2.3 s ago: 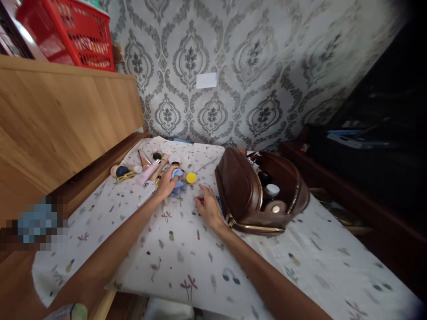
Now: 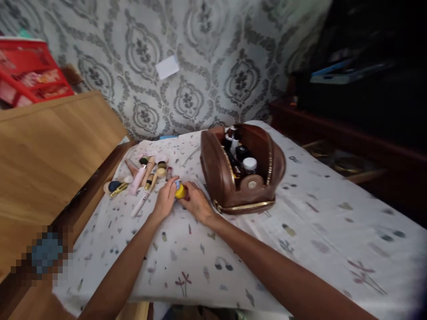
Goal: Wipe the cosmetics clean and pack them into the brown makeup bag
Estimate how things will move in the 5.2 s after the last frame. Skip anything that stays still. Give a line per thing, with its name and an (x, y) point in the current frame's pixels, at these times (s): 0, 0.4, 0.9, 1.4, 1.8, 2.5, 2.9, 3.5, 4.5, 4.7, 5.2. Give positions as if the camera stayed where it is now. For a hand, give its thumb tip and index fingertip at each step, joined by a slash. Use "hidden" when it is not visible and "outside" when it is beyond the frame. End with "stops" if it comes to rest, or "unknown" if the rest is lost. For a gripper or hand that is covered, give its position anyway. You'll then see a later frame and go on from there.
blue cloth: (177, 185) (172, 188) (134, 186) (136, 184) (135, 185) (154, 217) (141, 203) (160, 212) (153, 211) stops
small jar with yellow lid: (181, 191) (176, 193) (176, 189) (169, 190) stops
pink cosmetic tube: (138, 180) (138, 180) (138, 180) (138, 178) (135, 174) (173, 197) (172, 199) (172, 214) (176, 208) (175, 209) (168, 216)
left hand: (174, 183)/(179, 179) (171, 185)/(174, 179) (137, 185)/(133, 179) (136, 185)/(134, 180) (135, 183)/(132, 179) (159, 202)/(154, 210) (142, 190)/(145, 190) (165, 191)/(162, 202) (162, 197)/(168, 193) stops
right hand: (180, 198)/(178, 188) (179, 201)/(176, 188) (177, 195)/(178, 187) (178, 202)/(172, 198) (173, 205)/(171, 203) (172, 196)/(172, 194) (170, 202)/(175, 202) (171, 222)/(171, 214) (170, 213)/(172, 201) (168, 211)/(171, 202) (163, 208)/(166, 210)

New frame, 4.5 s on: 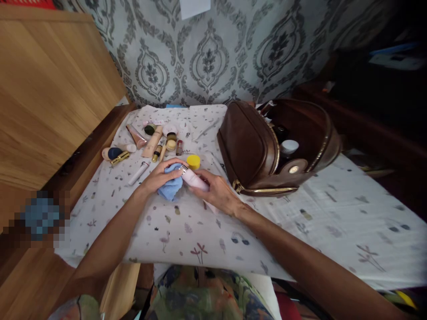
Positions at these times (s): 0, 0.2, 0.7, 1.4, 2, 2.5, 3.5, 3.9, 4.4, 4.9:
blue cloth: (171, 185) (171, 184) (171, 185) (191, 179) (167, 170) (176, 178) (177, 189) (156, 192) (187, 183) (179, 189)
pink cosmetic tube: (198, 184) (199, 185) (198, 192) (203, 168) (180, 181) (188, 179) (188, 178) (182, 181) (194, 175) (187, 180)
left hand: (184, 171)/(187, 167) (184, 170)/(188, 164) (183, 171)/(186, 167) (208, 195)/(203, 163) (180, 170)/(170, 176) (185, 186)/(178, 181) (174, 185)/(176, 172) (154, 193)/(155, 177) (179, 186)/(189, 170) (174, 191)/(178, 172)
right hand: (190, 188)/(190, 176) (190, 186)/(190, 177) (191, 184)/(187, 185) (200, 170)/(205, 160) (197, 171)/(201, 171) (197, 171)/(203, 174) (196, 176)/(198, 169) (196, 177)/(195, 167) (195, 181)/(193, 170) (192, 180)/(193, 177)

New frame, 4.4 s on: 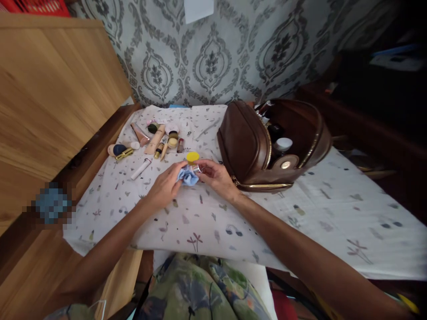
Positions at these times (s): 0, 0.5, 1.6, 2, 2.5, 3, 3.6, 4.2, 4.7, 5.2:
blue cloth: (187, 177) (178, 182) (153, 170) (147, 144) (182, 172) (205, 169) (268, 140) (255, 146) stops
pink cosmetic tube: (193, 170) (187, 174) (178, 169) (177, 161) (190, 145) (220, 139) outside (280, 101) (264, 105) (261, 108)
left hand: (179, 179)/(189, 165) (173, 183)/(178, 166) (158, 166)/(154, 155) (157, 145)/(153, 146) (193, 169)/(187, 158) (220, 167)/(205, 146) (273, 142)/(285, 133) (245, 148)/(269, 140) (248, 148)/(272, 140) (248, 149)/(274, 139)
right hand: (194, 175)/(193, 165) (190, 174)/(192, 171) (196, 163)/(200, 172) (193, 179)/(193, 178) (189, 175)/(195, 173) (213, 178)/(214, 146) outside (270, 106)/(266, 103) (264, 112)/(252, 107) (256, 110)/(252, 112)

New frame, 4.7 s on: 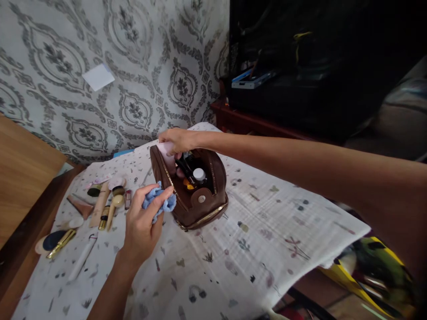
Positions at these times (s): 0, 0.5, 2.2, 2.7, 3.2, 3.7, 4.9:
blue cloth: (161, 200) (160, 201) (162, 200) (162, 203) (148, 218) (136, 226) (79, 228)
pink cosmetic tube: (165, 151) (167, 152) (173, 161) (173, 155) stops
left hand: (158, 203)/(172, 189) (158, 204)/(172, 189) (159, 206)/(172, 187) (159, 209)/(170, 188) (142, 223)/(149, 209) (132, 230)/(137, 218) (70, 231)/(81, 220)
right hand: (171, 154)/(162, 152) (166, 154)/(167, 154) (166, 151)/(169, 151) (164, 142)/(164, 141) unknown

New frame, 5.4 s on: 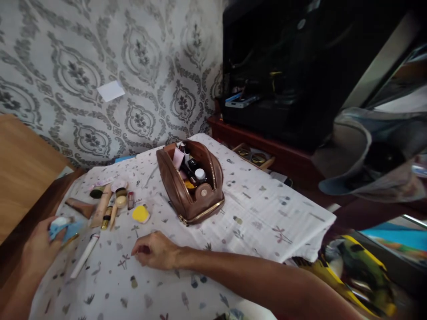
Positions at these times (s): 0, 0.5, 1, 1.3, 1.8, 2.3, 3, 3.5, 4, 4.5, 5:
blue cloth: (65, 230) (91, 245) (110, 231) (105, 241) (104, 233) (118, 226) (119, 227) (113, 225) (136, 232) (118, 226) (116, 224)
cream tube with white cap: (61, 222) (120, 223) (138, 217) (138, 220) (136, 226) (142, 224) (141, 230) (133, 225) (137, 216) (131, 251) (135, 221)
left hand: (67, 225)/(65, 219) (95, 236)/(94, 215) (115, 220)/(116, 212) (115, 208)/(116, 218) (96, 213)/(105, 218) (123, 222)/(127, 221) (115, 218)/(120, 231) (109, 218)/(117, 228) (143, 233)/(132, 232) (119, 217)/(119, 217) (111, 218)/(115, 213)
right hand: (137, 259)/(128, 259) (128, 231)/(134, 219) (141, 215)/(137, 220) (137, 221)/(138, 220) (132, 234)/(138, 225) (135, 226)/(142, 226) (131, 237)/(139, 224) (131, 234)/(138, 228) (138, 220)/(140, 230) (128, 239)/(128, 247) (131, 238)/(139, 222)

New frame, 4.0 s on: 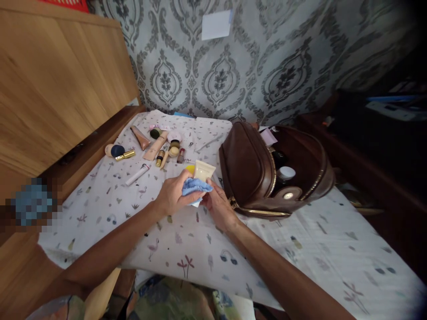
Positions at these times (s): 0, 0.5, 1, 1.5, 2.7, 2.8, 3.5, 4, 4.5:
blue cloth: (195, 187) (178, 172) (178, 169) (181, 173) (170, 166) (167, 166) (176, 174) stops
cream tube with white cap: (203, 174) (187, 198) (198, 177) (190, 183) (187, 180) (184, 179) (188, 175) (187, 190) (198, 203)
left hand: (203, 192)/(191, 184) (184, 164)/(180, 164) (179, 161)/(179, 159) (190, 172)/(182, 159) (183, 165)/(180, 165) (180, 162)/(179, 163) (187, 168)/(188, 170) (184, 165)/(184, 175) (193, 167)/(186, 172)
right hand: (206, 179)/(197, 187) (192, 189)/(181, 193) (193, 189)/(195, 179) (184, 202)/(183, 178) (185, 199)/(192, 176) (185, 197)/(189, 178) (195, 196)/(190, 180) (189, 195)/(195, 175) (200, 207)/(198, 185)

